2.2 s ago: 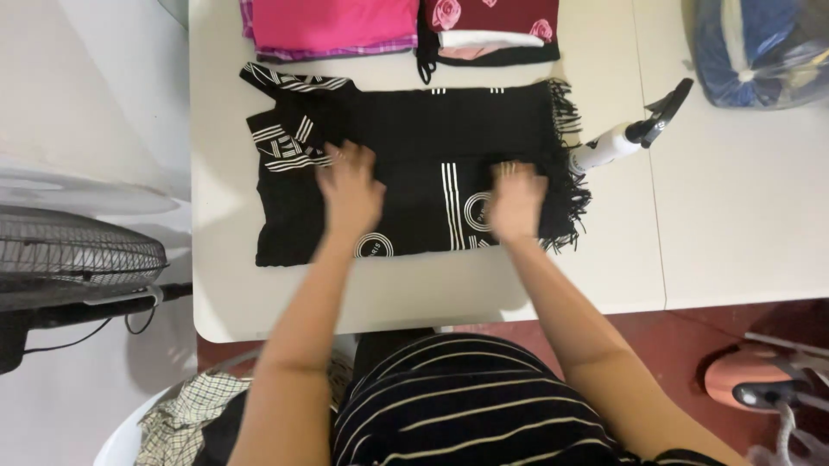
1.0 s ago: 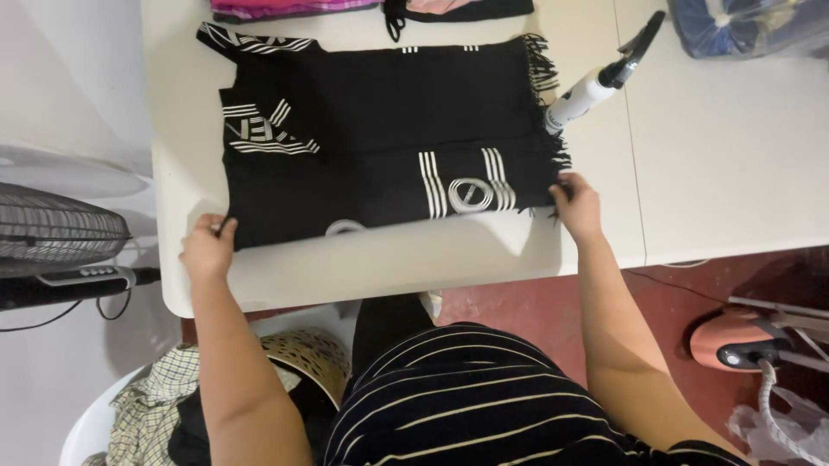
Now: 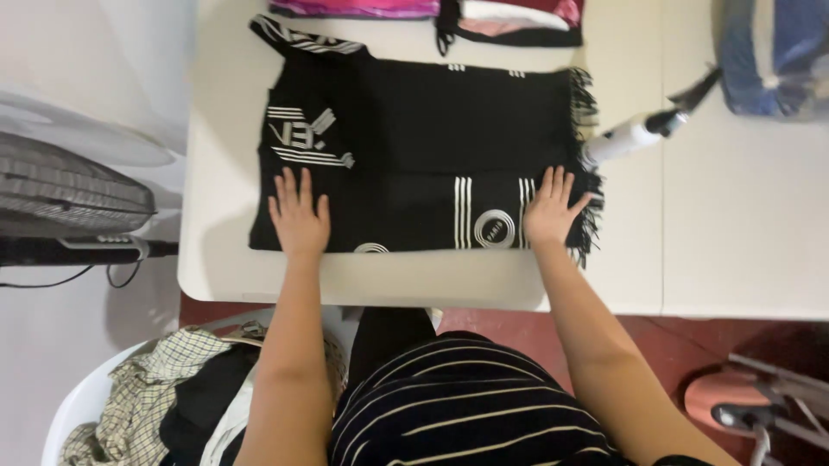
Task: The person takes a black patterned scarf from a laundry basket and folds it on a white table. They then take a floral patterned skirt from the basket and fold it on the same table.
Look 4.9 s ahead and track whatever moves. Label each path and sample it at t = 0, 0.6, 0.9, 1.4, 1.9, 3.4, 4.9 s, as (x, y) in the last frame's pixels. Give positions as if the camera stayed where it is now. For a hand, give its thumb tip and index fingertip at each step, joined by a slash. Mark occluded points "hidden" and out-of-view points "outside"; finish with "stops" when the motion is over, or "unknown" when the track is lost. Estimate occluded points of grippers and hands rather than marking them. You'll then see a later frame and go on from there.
black fringed garment with white lettering: (425, 155) (411, 179) (413, 177) (394, 169) (398, 172) (413, 169) (395, 191)
left hand: (326, 198)/(308, 171) (268, 147)/(264, 136) (274, 138)/(274, 114) (241, 218)/(246, 205) (294, 202)/(301, 189) (316, 66)/(286, 58) (277, 221)/(275, 202)
right hand: (536, 195)/(550, 167) (316, 178)/(299, 168) (345, 144)/(341, 128) (333, 205)/(320, 205) (343, 237)/(331, 214) (534, 99)/(530, 85) (333, 214)/(335, 189)

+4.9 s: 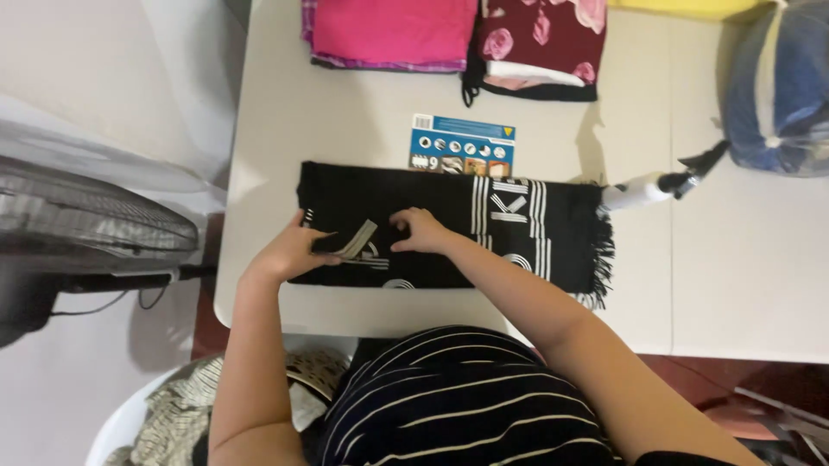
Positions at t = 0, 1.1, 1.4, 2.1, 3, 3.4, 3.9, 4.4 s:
black fringed garment with white lettering: (453, 227) (452, 234) (460, 231) (466, 215) (470, 240) (444, 242) (438, 242) (429, 240)
left hand: (344, 262)/(339, 240) (327, 238)/(329, 205) (354, 213)/(348, 182) (396, 190)/(391, 162) (406, 206)/(412, 201) (404, 231)/(384, 216) (478, 258)/(482, 228) (364, 226)/(334, 205)
right hand: (390, 249)/(390, 222) (404, 231)/(392, 206) (419, 214)/(411, 195) (580, 211)/(636, 198) (513, 214)/(529, 196) (450, 255)/(451, 230) (465, 242)/(470, 212) (484, 231)/(517, 205)

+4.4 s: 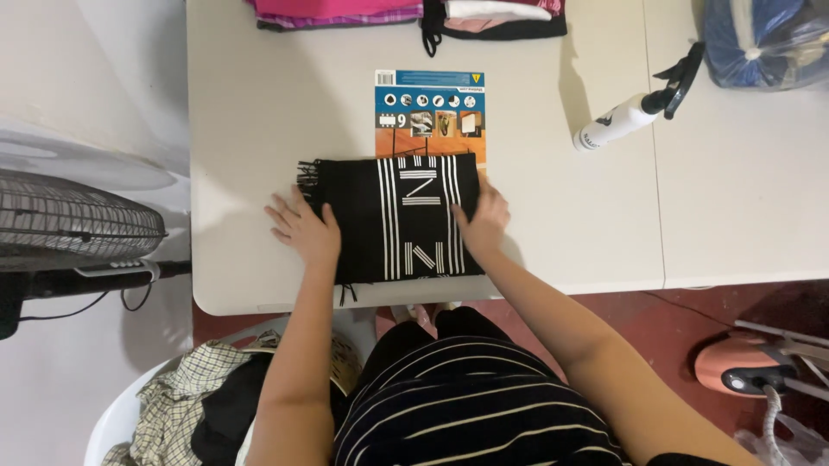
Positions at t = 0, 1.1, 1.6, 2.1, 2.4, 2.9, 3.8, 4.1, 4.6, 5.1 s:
black fringed garment with white lettering: (395, 217) (426, 193) (439, 195) (412, 144) (386, 48) outside outside stops
left hand: (328, 208)/(294, 189) (366, 178)/(356, 179) (398, 193)/(371, 184) (347, 129)/(331, 115) (310, 0)/outside outside (366, 20)/outside (358, 46)/outside (311, 141)/(253, 46) (222, 320)/(113, 302)
right hand: (453, 205)/(484, 176) (479, 209)/(471, 183) (504, 205)/(526, 198) (481, 133)/(482, 116) (461, 11)/outside outside (415, 23)/outside (398, 39)/outside (344, 132)/(345, 35) (247, 308)/(199, 246)

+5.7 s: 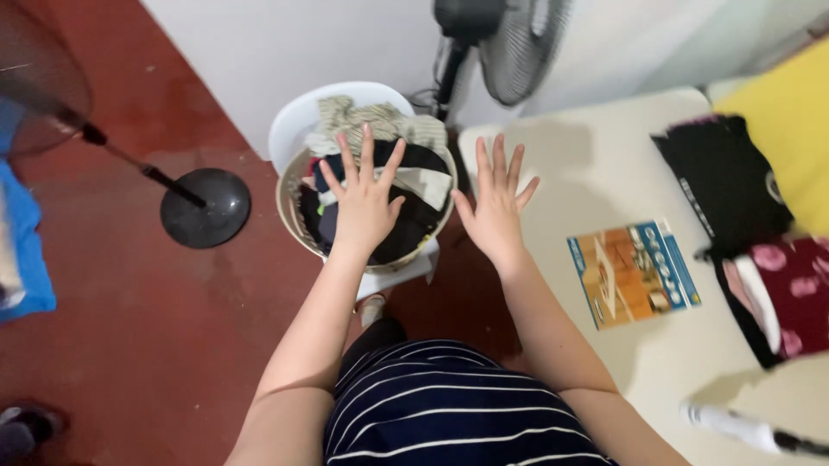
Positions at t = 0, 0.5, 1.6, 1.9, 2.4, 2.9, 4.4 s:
dark floral shorts: hidden hidden (318, 188) (245, 165) (169, 146) (325, 187) (375, 153)
left hand: (401, 204)/(405, 141) (332, 204)/(321, 146) (295, 187)/(301, 183) (185, 155)/(196, 155) (137, 82)/(158, 101) (282, 170)/(282, 148) (248, 26)/(262, 43)
right hand: (453, 193)/(481, 142) (375, 187)/(384, 139) (369, 211)/(357, 178) (371, 202)/(366, 185) (380, 198)/(375, 172) (397, 121)/(362, 93) (499, 195)/(506, 187)

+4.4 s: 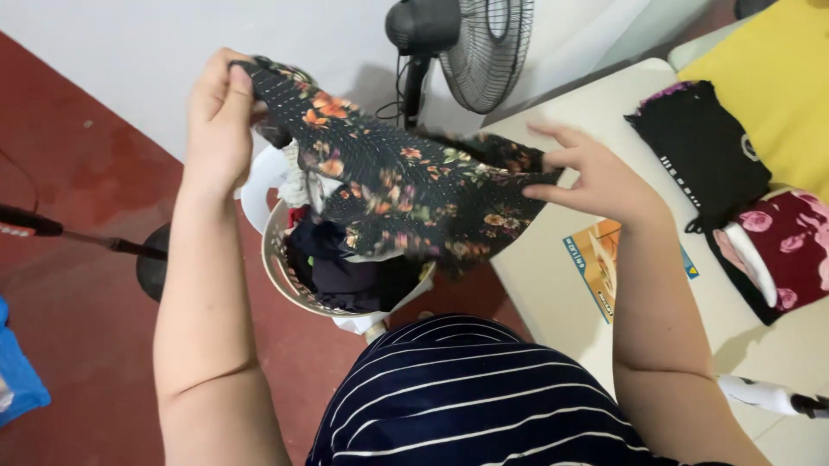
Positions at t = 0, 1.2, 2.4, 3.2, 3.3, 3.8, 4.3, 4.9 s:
dark floral shorts: (395, 175) (780, 344) (703, 300) (711, 297) (715, 293) (694, 295) (708, 309) (686, 328)
white spray bottle with black trigger: (764, 396) (764, 396) (764, 396) (635, 392) (639, 391) (676, 429) (708, 432) (713, 401)
left hand: (244, 66)/(260, 82) (657, 250)/(660, 233) (614, 291)/(621, 262) (632, 278)/(631, 256) (636, 281)/(646, 256) (620, 289)/(610, 283) (677, 299)/(687, 281) (680, 338)/(684, 326)
right hand: (527, 194)/(530, 185) outside outside (677, 341)/(700, 331) (689, 344)/(704, 335) (736, 375)/(758, 379) (753, 377)/(778, 376) (745, 353)/(766, 343)

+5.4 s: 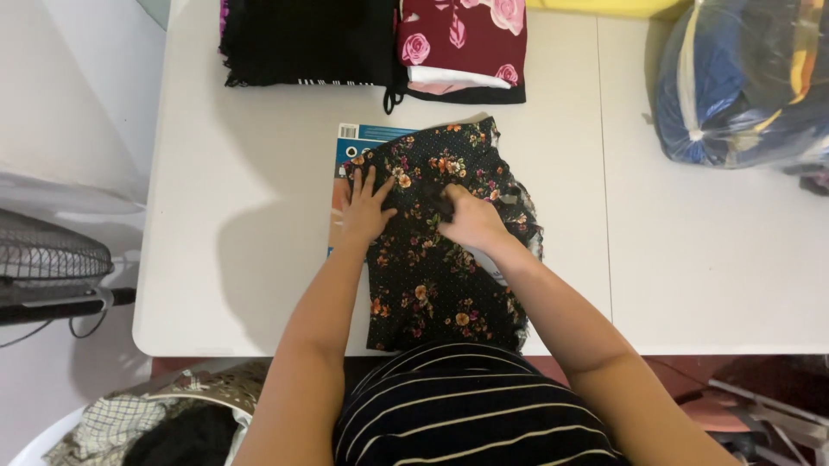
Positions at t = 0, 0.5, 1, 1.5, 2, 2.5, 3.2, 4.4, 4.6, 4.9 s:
dark floral shorts: (443, 236) (441, 223) (432, 208) (431, 190) (427, 187) (445, 176) (470, 234) (451, 183) (444, 191) (446, 194)
white spray bottle with black trigger: (483, 256) (508, 227) (525, 242) (550, 245) (603, 180) (616, 188) (616, 188) (604, 172) (569, 188) (470, 250)
left hand: (394, 211)/(392, 180) (400, 192)/(402, 161) (465, 218)/(465, 187) (464, 213)/(459, 178) (435, 277)/(450, 254) (439, 277)/(441, 221) (382, 199)/(389, 183) (369, 213)/(356, 211) (359, 199)/(346, 183) (372, 193)/(365, 171)
right hand: (439, 230)/(443, 204) (474, 190)/(488, 166) (490, 211)/(505, 183) (526, 221)/(541, 191) (588, 166)/(660, 168) (487, 228)/(481, 216) (534, 208)/(524, 184) (590, 155)/(639, 146) (537, 165)/(570, 127) (438, 244)/(446, 197)

